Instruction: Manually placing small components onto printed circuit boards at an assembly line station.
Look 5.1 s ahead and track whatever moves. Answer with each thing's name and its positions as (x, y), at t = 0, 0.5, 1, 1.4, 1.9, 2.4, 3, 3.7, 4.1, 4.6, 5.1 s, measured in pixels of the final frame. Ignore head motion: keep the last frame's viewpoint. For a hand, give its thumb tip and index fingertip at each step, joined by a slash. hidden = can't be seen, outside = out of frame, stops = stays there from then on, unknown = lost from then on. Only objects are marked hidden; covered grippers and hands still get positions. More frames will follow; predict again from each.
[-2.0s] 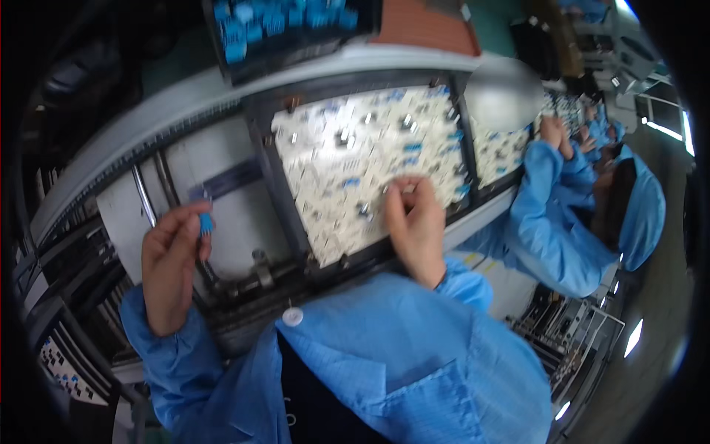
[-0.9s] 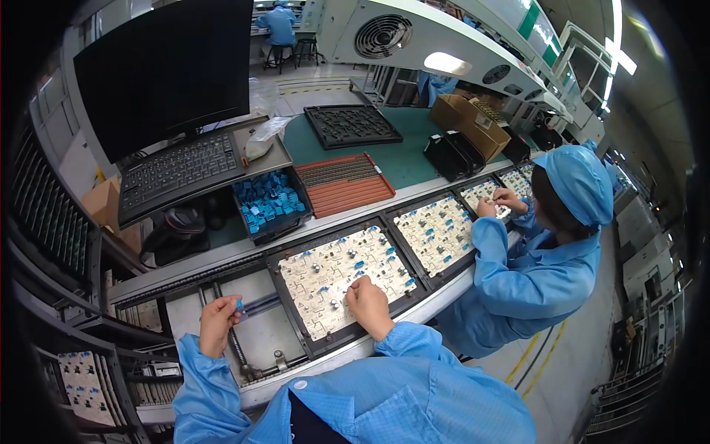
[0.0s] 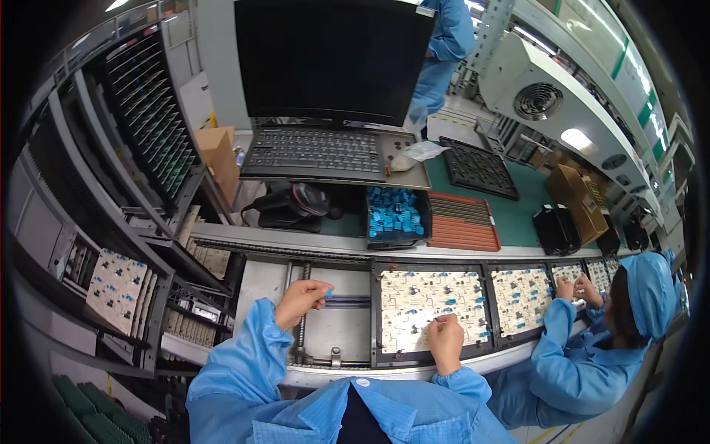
small blue connector: (328, 294) (327, 293) (329, 291) (326, 290) (312, 286) (324, 283) (464, 337) (457, 335) (453, 335) (437, 339) (443, 337)
left hand: (326, 289)/(332, 289) (329, 286)/(333, 286) (330, 286)/(334, 285) (325, 282)/(330, 283) (303, 280)/(307, 278) (313, 279)/(315, 272) (450, 338)/(450, 334) (431, 342)/(435, 336) (430, 340)/(426, 337) (416, 337)/(406, 340) (424, 342)/(412, 349)
right hand: (435, 322)/(441, 321) (440, 321)/(444, 319) (440, 318)/(445, 319) (439, 317)/(443, 319) (437, 329)/(434, 322) (473, 328)/(471, 317) (435, 374)/(432, 366) (409, 390)/(406, 380) (413, 383)/(410, 376) (421, 383)/(413, 373) (420, 381)/(414, 373)

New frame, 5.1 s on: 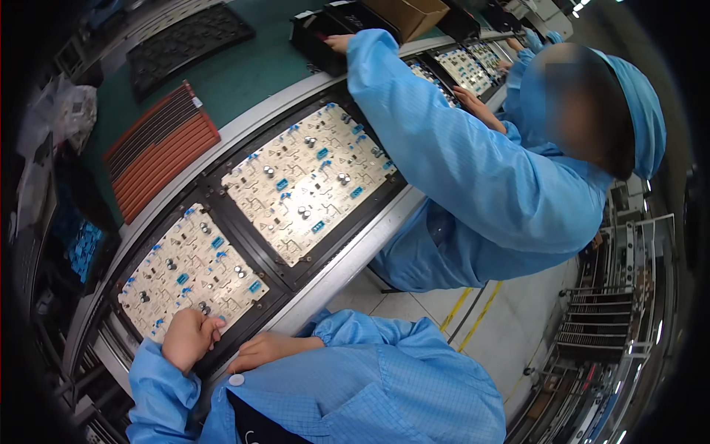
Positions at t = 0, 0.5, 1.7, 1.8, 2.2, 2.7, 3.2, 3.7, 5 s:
small blue connector: (221, 320) hidden (210, 332) stops
small blue connector: hidden hidden hidden hidden hidden (87, 220) (89, 293) (101, 348) hidden
left hand: (221, 321)/(214, 340) (224, 309)/(214, 332) (83, 219)/(76, 199) (87, 211)/(84, 188) (92, 209)/(87, 190) (87, 222)/(80, 224) (88, 351)/(91, 351) (102, 345)/(103, 335) (105, 344)/(108, 334)
right hand: (248, 372)/(234, 369) (241, 363)/(230, 363) (247, 364)/(231, 362) (252, 370)/(235, 366) (259, 358)/(244, 352) (264, 349)/(250, 343) (262, 350)/(246, 344) (262, 349)/(246, 341) (259, 355)/(244, 347)

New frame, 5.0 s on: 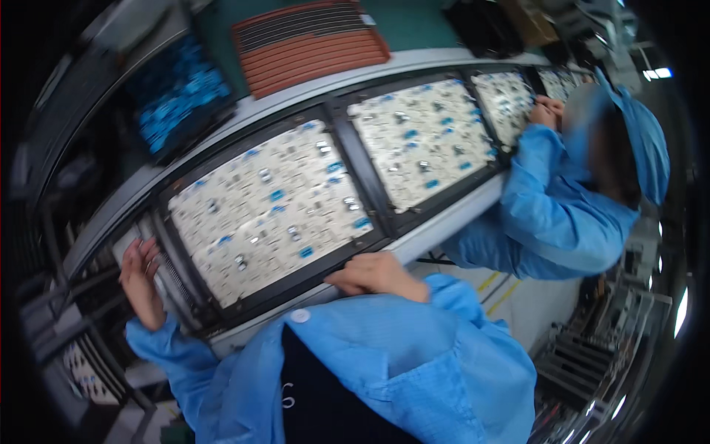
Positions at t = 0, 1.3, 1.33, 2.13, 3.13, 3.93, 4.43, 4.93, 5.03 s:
small blue connector: hidden (158, 242) (158, 247) (160, 255) (156, 262) (158, 254) (157, 265) (165, 261) (166, 259)
left hand: (134, 249)/(139, 238) (161, 239)/(168, 228) (160, 240)/(168, 229) (155, 254)/(165, 246) (151, 261)/(163, 253) (151, 254)/(162, 245) (151, 264)/(165, 251) (160, 260)/(173, 252) (160, 258)/(174, 252)
right hand: (350, 287)/(338, 276) (316, 62)/(311, 56) (315, 87)/(309, 81) (249, 268)/(249, 256) (240, 280)/(240, 268) (242, 286)/(242, 275) (243, 283)/(240, 273) (275, 217)/(278, 212) (249, 202)/(255, 201)

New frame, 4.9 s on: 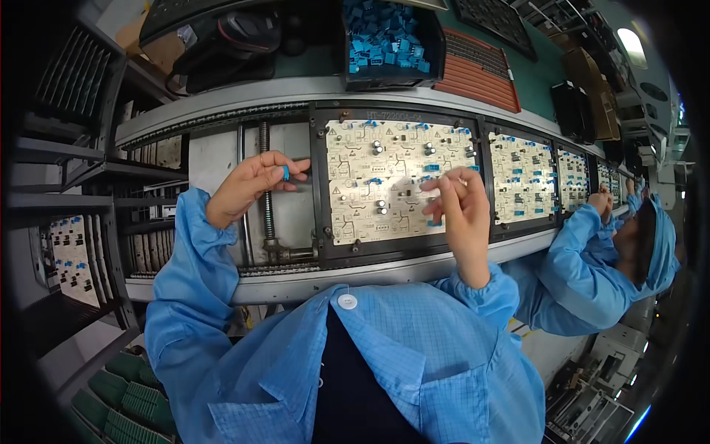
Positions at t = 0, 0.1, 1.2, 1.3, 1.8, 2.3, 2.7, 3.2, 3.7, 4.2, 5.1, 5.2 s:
small blue connector: (285, 172) (288, 171) hidden hidden hidden hidden hidden hidden hidden (266, 153) stops
left hand: (284, 168)/(297, 169) (285, 166)/(299, 168) (273, 145)/(288, 146) (272, 145)/(286, 146) (276, 143)/(289, 145) (275, 146)/(288, 148) stops
right hand: (444, 179)/(442, 177) (426, 158)/(423, 161) (361, 128)/(367, 143) (360, 127)/(367, 145) (366, 124)/(372, 143) (358, 134)/(368, 139) (358, 137)/(370, 137) (355, 139)/(367, 138) (356, 139)/(369, 137) (357, 138)/(370, 136) (363, 138)/(369, 139) (363, 141)/(367, 139)

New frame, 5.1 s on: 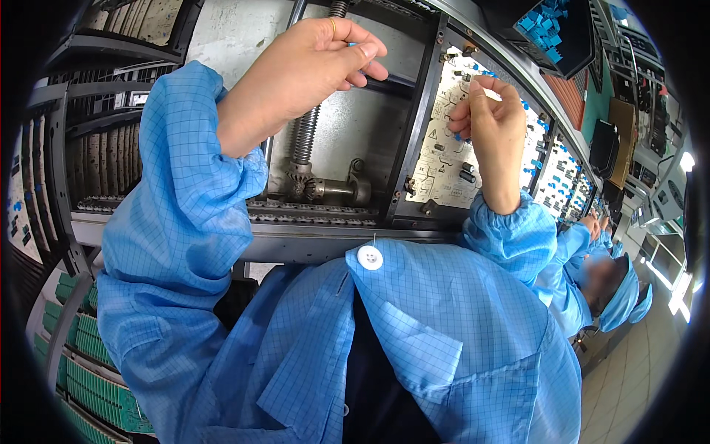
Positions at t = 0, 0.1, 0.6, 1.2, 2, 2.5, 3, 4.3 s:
small blue connector: (352, 44) (351, 43) (344, 33) (335, 20) (450, 90) (482, 207) (487, 203) (485, 201)
left hand: (377, 46)/(383, 54) (377, 46)/(382, 54) (365, 59)/(371, 59) (307, 10)/(319, 10) (393, 67)/(402, 53) (440, 189)/(454, 179) (435, 185)/(454, 176) (436, 184)/(423, 185)
right hand: (474, 85)/(469, 85) (474, 88)/(469, 84) (514, 110)/(501, 112) (572, 75)/(574, 74) (541, 223)/(547, 222) (510, 229)/(513, 227) (507, 228)/(515, 229) (513, 234)/(519, 233)

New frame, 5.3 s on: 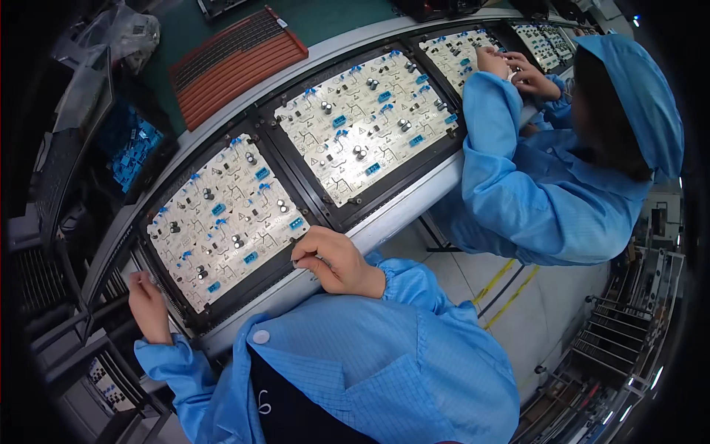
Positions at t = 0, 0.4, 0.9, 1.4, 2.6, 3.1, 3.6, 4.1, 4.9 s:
left hand: (150, 278)/(156, 281) (161, 295)/(160, 279) (164, 290)/(170, 277) (177, 285)/(184, 278) (150, 295)/(157, 286) (154, 288)/(163, 281) (158, 286)/(166, 280) (151, 275)/(159, 268) (200, 422)/(190, 430)
right hand: (300, 262)/(299, 258) (298, 259)/(296, 256) (287, 264)/(281, 260) (250, 263)/(247, 256) (198, 256)/(212, 258) (199, 262)/(210, 261) (201, 262)/(211, 259) (212, 288)/(208, 271) (230, 333)/(230, 332)

